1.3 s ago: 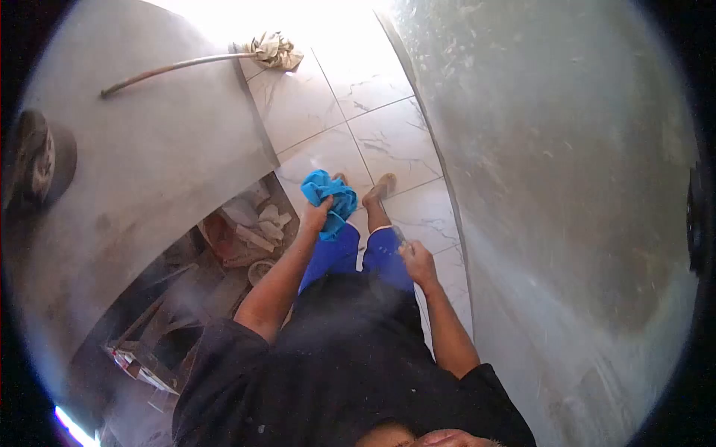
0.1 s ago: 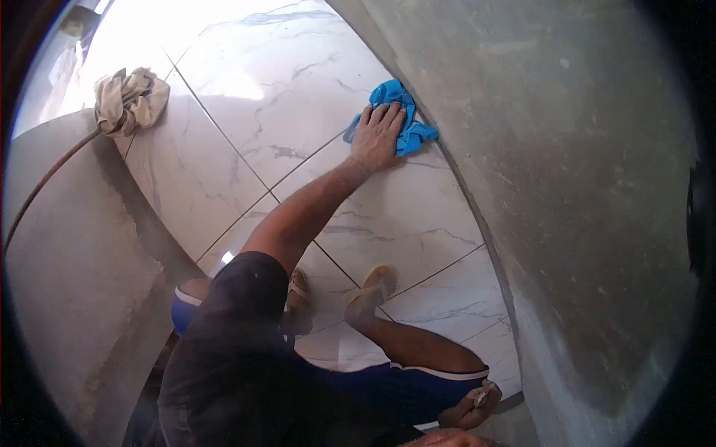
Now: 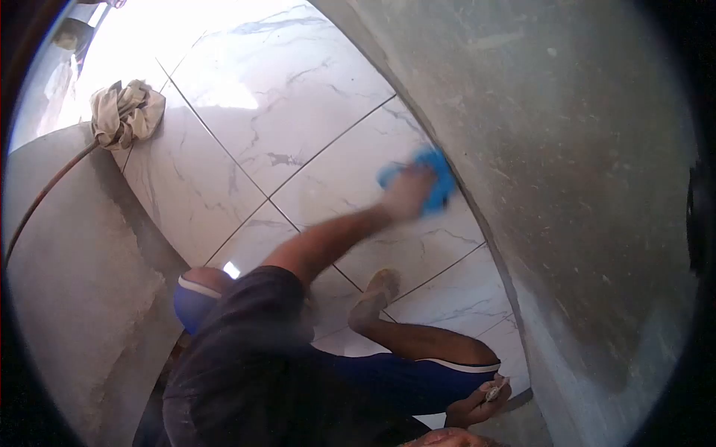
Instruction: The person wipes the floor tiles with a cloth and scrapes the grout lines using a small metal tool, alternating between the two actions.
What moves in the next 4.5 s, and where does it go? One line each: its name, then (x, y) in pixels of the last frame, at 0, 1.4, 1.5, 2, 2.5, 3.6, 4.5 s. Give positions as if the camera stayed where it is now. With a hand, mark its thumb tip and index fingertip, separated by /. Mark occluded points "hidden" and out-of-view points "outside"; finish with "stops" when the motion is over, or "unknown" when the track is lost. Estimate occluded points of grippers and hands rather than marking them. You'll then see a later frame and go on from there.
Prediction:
blue cloth: (427, 181) (425, 164) (416, 148) (231, 130) (273, 156) (180, 194) (176, 127)
small metal scraper: (494, 389) (494, 389) (495, 391) (497, 387) (498, 377) outside outside
left hand: (422, 198)/(430, 171) (414, 182)/(429, 164) (404, 165)/(417, 145) (253, 137)/(229, 112) (277, 178)/(279, 150) (195, 209)/(175, 189) (190, 127)/(169, 117)
right hand: (492, 385)/(502, 378) (490, 385)/(506, 378) (491, 385)/(508, 377) (486, 387)/(504, 379) (480, 372)/(504, 364) (346, 402)/(409, 350) (218, 0)/outside

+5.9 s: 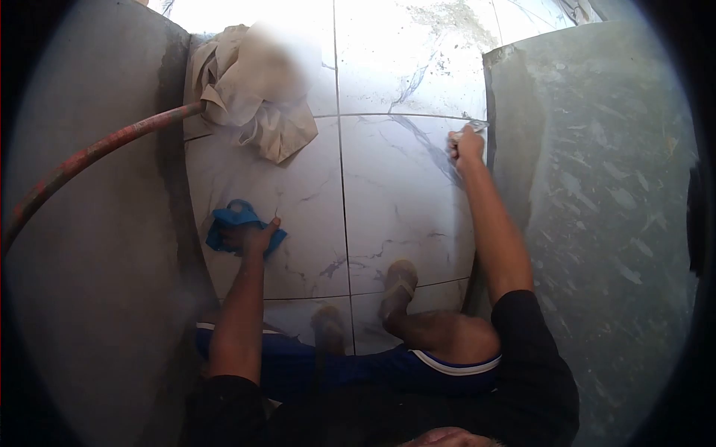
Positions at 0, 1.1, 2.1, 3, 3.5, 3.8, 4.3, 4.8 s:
small metal scraper: (467, 131) (346, 122) (462, 128) (460, 129) (478, 129) (473, 123) (453, 135) (459, 124)
right hand: (464, 125)/(457, 132) (354, 131)/(365, 127) (467, 134)/(474, 135) (462, 123)/(457, 124) (473, 125)/(473, 123) (474, 117)/(471, 117) (448, 129)/(444, 130) (460, 116)/(456, 117)

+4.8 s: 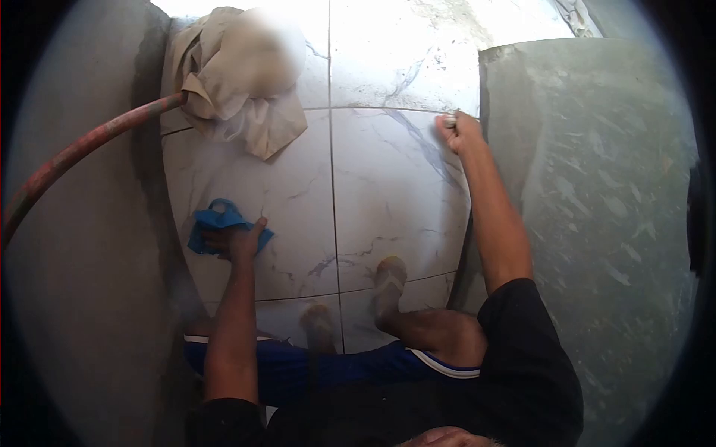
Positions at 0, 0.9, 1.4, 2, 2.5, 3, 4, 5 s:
blue cloth: (224, 223) (224, 224) (223, 223) (223, 223) (223, 223) (224, 220) (112, 135) (185, 372)
small metal scraper: (452, 120) (475, 121) (473, 122) (476, 122) (438, 125) (380, 132) (343, 132) (167, 137)
red-handled mop wrapped in a beige rag: (227, 84) (227, 84) (227, 84) (227, 84) (227, 84) (227, 84) (224, 81) (210, 278)
left hand: (266, 224)/(224, 225) (262, 220)/(227, 229) (265, 220)/(236, 228) (265, 221)/(208, 229) (266, 220)/(210, 228) (268, 220)/(214, 221) (135, 92)/(130, 112) (194, 365)/(175, 370)
right hand: (454, 112)/(449, 113) (485, 125)/(487, 123) (484, 132)/(488, 130) (486, 125)/(490, 121) (457, 104)/(459, 105) (383, 138)/(401, 130) (355, 138)/(354, 125) (177, 137)/(182, 129)

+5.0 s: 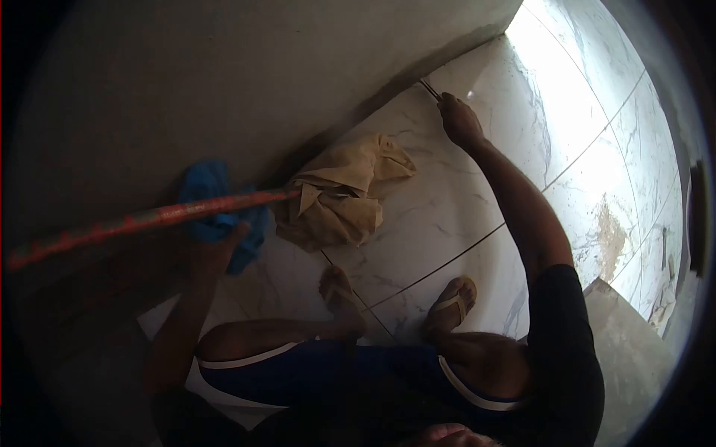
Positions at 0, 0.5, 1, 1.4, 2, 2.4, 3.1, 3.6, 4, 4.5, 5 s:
blue cloth: (222, 218) (306, 281) (321, 292) (333, 288) (310, 293) (308, 298) (306, 292) (298, 290) (301, 305) (293, 298) (289, 297)
small metal scraper: (433, 92) (476, 145) (427, 87) (427, 89) (502, 183) (470, 133) (480, 144) (480, 137) (495, 128) (525, 220) (516, 201)
left hand: (240, 225)/(213, 204) (295, 309)/(292, 276) (302, 309)/(309, 282) (305, 301)/(318, 276) (304, 318)/(305, 278) (294, 313)/(304, 280) (313, 316)/(315, 291) (311, 312)/(312, 283) (308, 330)/(312, 300) (319, 340)/(321, 306) (296, 333)/(292, 295)
right hand: (440, 102)/(445, 102) (484, 156)/(488, 159) (434, 95)/(442, 94) (438, 99)/(444, 100) (506, 195)/(517, 199) (474, 142)/(485, 149) (488, 159)/(481, 146) (487, 154)/(481, 142) (504, 144)/(500, 131) (525, 239)/(529, 224) (516, 215)/(519, 202)

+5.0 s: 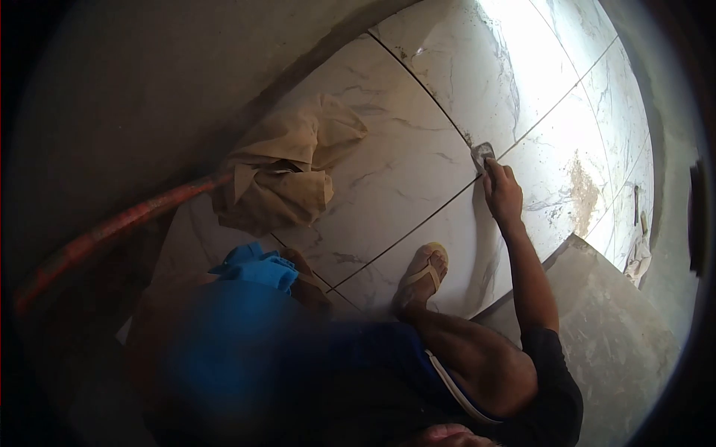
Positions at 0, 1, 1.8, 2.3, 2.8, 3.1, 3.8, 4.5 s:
blue cloth: (235, 318) (222, 310) hidden hidden hidden hidden hidden hidden
small metal scraper: (484, 159) (433, 86) (494, 175) (491, 169) (496, 162) (475, 149) (471, 143) (469, 142)
left hand: (254, 358)/(236, 319) (239, 340)/(226, 287) unknown
right hand: (486, 174)/(488, 159) (439, 99)/(434, 87) (498, 196)/(501, 178) (494, 183)/(499, 170) (497, 175)/(499, 167) (482, 162)/(486, 158) (478, 156)/(482, 153) (478, 155)/(481, 152)

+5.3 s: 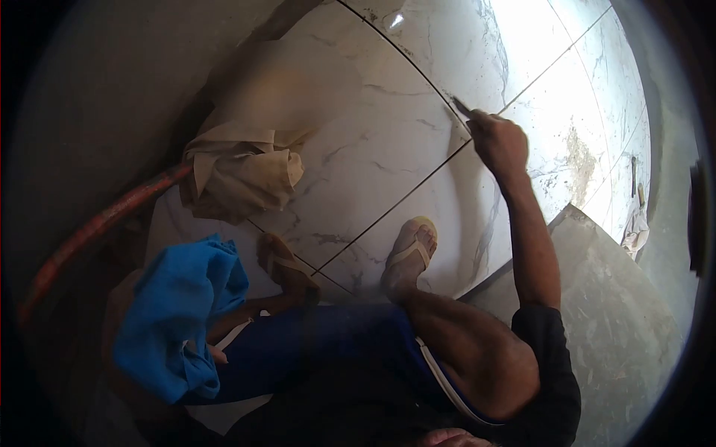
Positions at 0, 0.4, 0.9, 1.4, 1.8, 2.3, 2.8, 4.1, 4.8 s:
small metal scraper: (463, 110) (464, 119) (464, 118) (475, 112) (463, 121) (469, 120) (467, 125) (484, 121) (467, 124)
right hand: (471, 124)/(474, 123) (472, 128)/(476, 127) (475, 128)/(479, 128) (481, 128)/(483, 124) (475, 134)/(479, 133) (477, 132)/(480, 131) (478, 137)/(480, 132) (485, 139)/(487, 135) (477, 135)/(481, 135)

